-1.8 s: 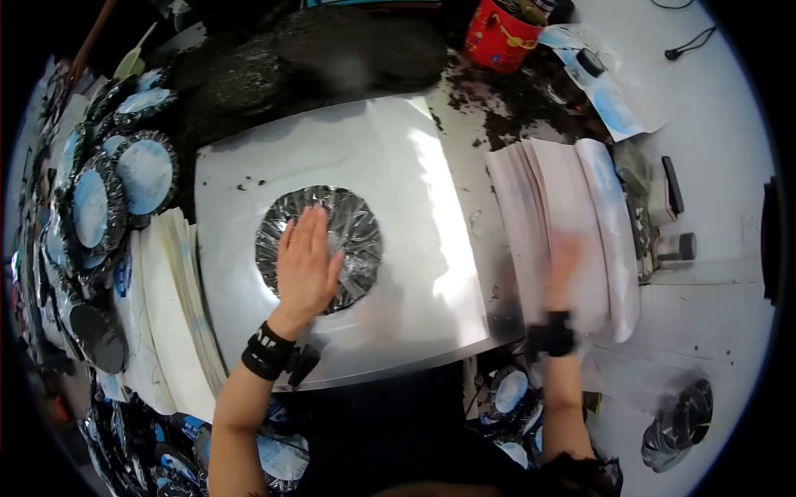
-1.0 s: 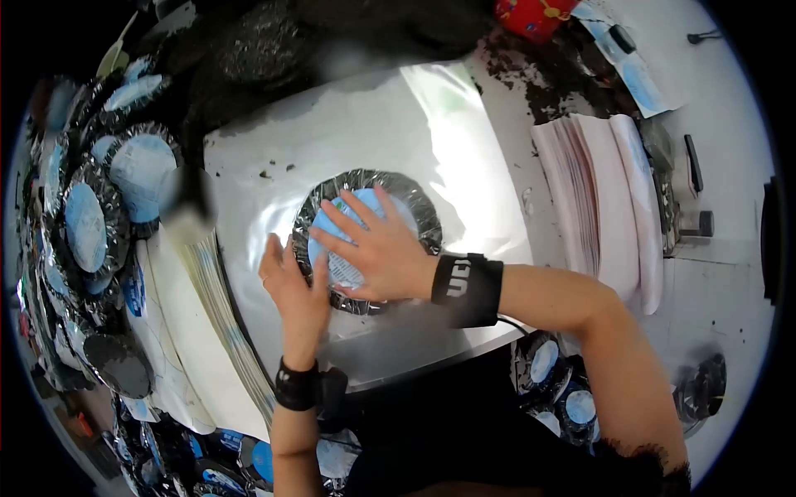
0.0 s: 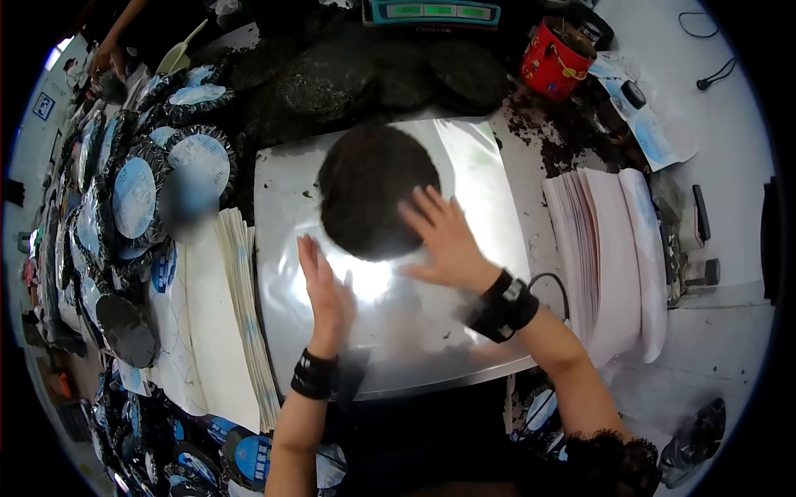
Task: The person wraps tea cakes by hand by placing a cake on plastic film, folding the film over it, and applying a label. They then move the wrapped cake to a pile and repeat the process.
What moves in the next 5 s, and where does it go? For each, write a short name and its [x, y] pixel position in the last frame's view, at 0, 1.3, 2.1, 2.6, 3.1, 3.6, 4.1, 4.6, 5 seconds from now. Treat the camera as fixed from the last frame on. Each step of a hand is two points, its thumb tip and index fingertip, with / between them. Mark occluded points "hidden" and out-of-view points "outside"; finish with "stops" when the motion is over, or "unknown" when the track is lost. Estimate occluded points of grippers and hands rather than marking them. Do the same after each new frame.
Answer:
dark round tea cake: [378, 190] [381, 256] [377, 246] [369, 251] [377, 261] [385, 263] stops
round blue label: hidden hidden hidden hidden hidden hidden [645, 194] [425, 235] [390, 263]
clear plastic film sheet: [392, 261] [384, 266] [379, 239] [377, 240] [379, 260] [384, 264] stops
left hand: [318, 255]/[299, 235] [324, 366]/[302, 347] [394, 299]/[352, 245] [391, 286]/[364, 230] [393, 271]/[378, 241] [407, 285]/[394, 231] [409, 274]/[401, 238] [400, 272]/[396, 239] [381, 264]/[360, 222]
right hand: [399, 266]/[407, 208] [361, 295]/[365, 234] [408, 305]/[402, 250] [367, 282]/[368, 229] [370, 269]/[372, 236] [388, 276]/[391, 257] [636, 202]/[643, 205] [447, 291]/[453, 244] [379, 284]/[378, 220]

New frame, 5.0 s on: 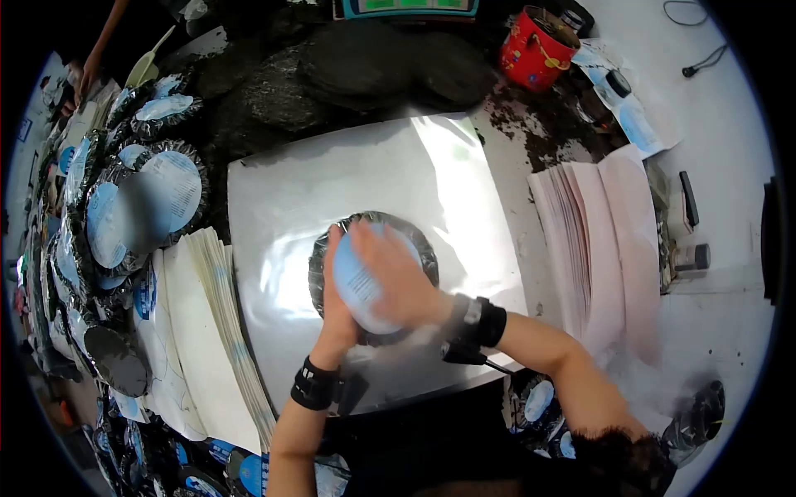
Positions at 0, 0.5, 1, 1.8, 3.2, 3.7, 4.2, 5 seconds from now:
dark round tea cake: [373, 277] [360, 287] [74, 170] [78, 150] [78, 150] [78, 150] [78, 150] hidden
dark round tea cake: [357, 62] [357, 62] [356, 81] [370, 264] [366, 269] [364, 262] [367, 278] [395, 275]
round blue label: [374, 276] [360, 284] [71, 168] [74, 146] [74, 146] [74, 146] [74, 146] hidden
clear plastic film sheet: [373, 277] [360, 287] [74, 170] [78, 150] [78, 150] [78, 150] [78, 150] hidden
clear plastic film sheet: hidden hidden [373, 264] [373, 264] [364, 246] [372, 266] [372, 271] [366, 266]
left hand: [365, 281]/[340, 237] [306, 290]/[293, 274] [145, 279]/[142, 255] [307, 317]/[281, 295] [383, 303]/[353, 246] [370, 286]/[358, 254] [386, 295]/[374, 255] [397, 282]/[387, 242]
right hand: [365, 303]/[359, 234] [367, 221]/[369, 164] [379, 142]/[368, 103] [354, 324]/[348, 259] [369, 286]/[376, 240] [358, 280]/[376, 255] [389, 309]/[386, 290] [638, 307]/[649, 311]

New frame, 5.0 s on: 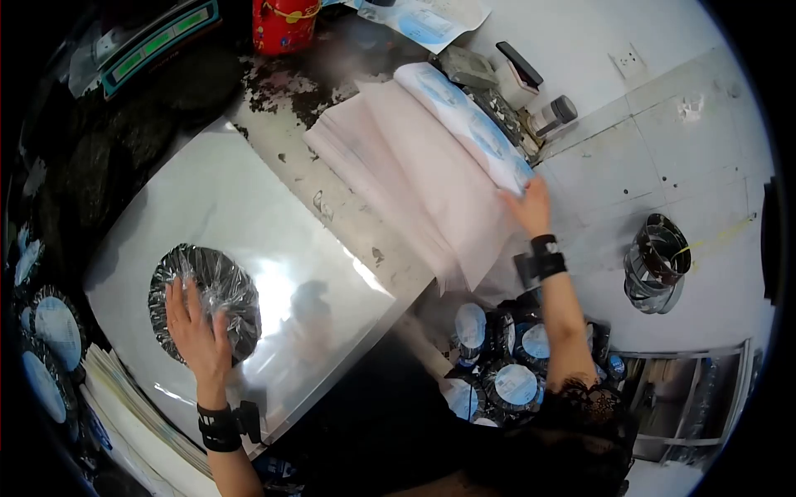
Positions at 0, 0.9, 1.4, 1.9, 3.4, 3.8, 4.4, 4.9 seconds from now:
dark round tea cake: [204, 306] [201, 313] [191, 313] [186, 313] hidden hidden hidden hidden
dark round tea cake: [199, 77] [199, 77] [199, 77] [199, 77] [196, 255] [194, 291] stops
round blue label: [520, 176] [599, 160] [165, 285] [187, 306] hidden hidden hidden hidden
clear plastic film sheet: hidden hidden hidden hidden [207, 305] [207, 305] [198, 326] [210, 301]
left hand: [214, 309]/[189, 280] [205, 310]/[181, 283] [199, 312]/[185, 287] [220, 314]/[197, 293] [146, 300]/[134, 285] [174, 358]/[146, 337] [197, 434]/[181, 429] [204, 338]/[171, 315]
right hand: [503, 193]/[520, 190] [610, 162]/[605, 157] [197, 291]/[167, 266] [191, 268]/[171, 257] [196, 243]/[208, 193] [200, 345]/[161, 293] [206, 352]/[164, 299] [264, 338]/[246, 288]

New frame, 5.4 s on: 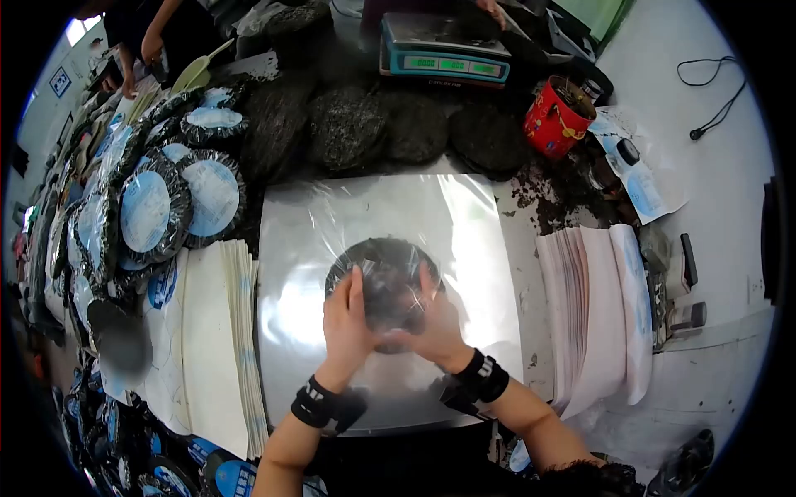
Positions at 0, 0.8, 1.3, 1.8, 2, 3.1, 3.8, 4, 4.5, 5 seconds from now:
dark round tea cake: [383, 294] [393, 293] [424, 310] [426, 311] [415, 313] [399, 304] [133, 151] [120, 149] hidden hidden
dark round tea cake: [488, 139] [488, 139] [488, 139] [488, 139] [488, 139] [488, 139] [415, 259] [410, 269] [397, 281] [388, 305]
round blue label: hidden hidden hidden [647, 304] [691, 350] [398, 302] [127, 145] [117, 144] hidden hidden
clear plastic film sheet: [383, 286] [390, 298] [406, 308] [411, 309] [405, 311] [397, 305] [133, 151] [120, 149] hidden hidden
left hand: [396, 330]/[366, 280] [397, 301]/[384, 261] [420, 328]/[413, 278] [419, 322]/[412, 277] [418, 321]/[410, 278] [347, 306]/[335, 289] [135, 244]/[161, 231] [284, 293]/[289, 274] [294, 406]/[298, 393] [373, 352]/[353, 312]
right hand: [388, 329]/[411, 270] [371, 294]/[382, 265] [423, 331]/[421, 309] [643, 313]/[644, 317] [684, 368]/[681, 363] [389, 320]/[396, 269] [414, 311]/[409, 269] [444, 264]/[474, 220] [373, 331]/[378, 268] [368, 342]/[373, 285]

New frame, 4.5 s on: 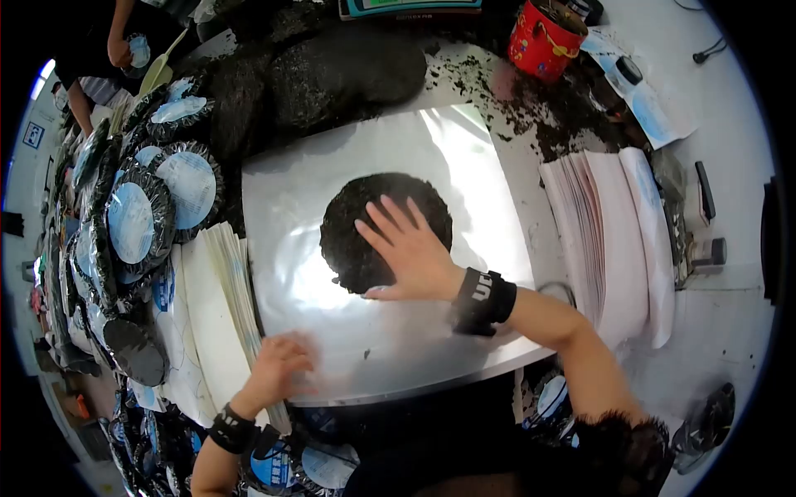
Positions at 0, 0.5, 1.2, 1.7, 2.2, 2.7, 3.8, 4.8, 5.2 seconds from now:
dark round tea cake: [386, 234] [379, 262] [380, 259] [371, 263] [374, 261] [383, 260] [382, 267] [381, 265] [125, 176]
round blue label: hidden hidden hidden hidden hidden hidden [659, 192] [375, 269] [121, 177]
clear plastic film sheet: [386, 258] [379, 269] [381, 247] [375, 249] [376, 262] [380, 260] [380, 266] [381, 265] [126, 173]
left hand: [304, 381]/[305, 368] [370, 315]/[339, 277] [391, 294]/[363, 253] [393, 295]/[352, 227] [379, 267]/[368, 237] [410, 291]/[391, 234] [407, 278]/[392, 234] [328, 272]/[319, 258] [131, 259]/[142, 240]
right hand: [369, 292]/[363, 223] [366, 304]/[360, 243] [396, 282]/[383, 244] [372, 254]/[374, 223] [371, 231]/[389, 186] [388, 269]/[392, 263] [656, 236]/[655, 221] [361, 283]/[356, 228] [467, 85]/[471, 54]

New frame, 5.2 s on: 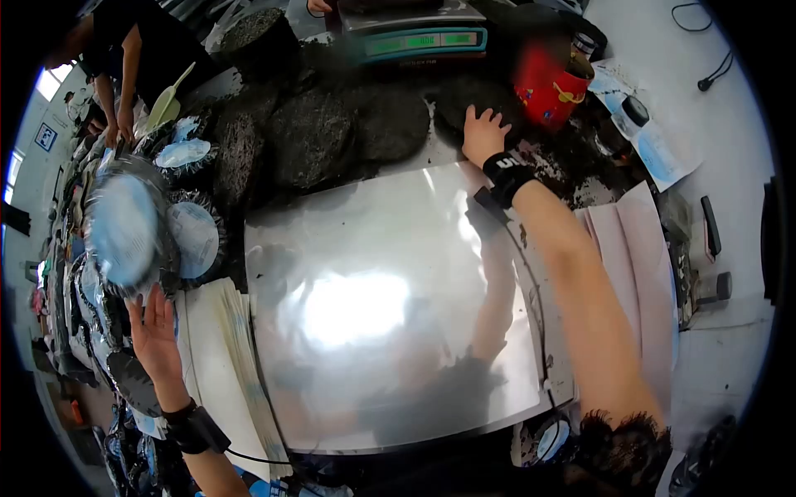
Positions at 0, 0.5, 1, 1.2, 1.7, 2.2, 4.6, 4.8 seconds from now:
dark round tea cake: [475, 114] [377, 320] [373, 322] [375, 327] [375, 333] [369, 326] [397, 338] [388, 335]
round blue label: hidden hidden hidden hidden hidden hidden [693, 354] [737, 308]
clear plastic film sheet: [388, 311] [388, 311] [388, 311] [384, 315] [377, 314] [380, 295] [362, 304] [374, 308]
left hand: [136, 309]/[146, 291] [326, 339]/[298, 307] [304, 393]/[296, 387] [315, 450]/[311, 442] [398, 362]/[357, 326] [397, 370]/[365, 326] [397, 330]/[396, 299] [400, 328]/[385, 293]
right hand: [471, 138]/[475, 104] [423, 296]/[452, 243] [356, 368]/[342, 312] [355, 366]/[344, 309] [374, 352]/[364, 301] [371, 362]/[380, 310] [699, 374]/[708, 357] [720, 339]/[729, 323]

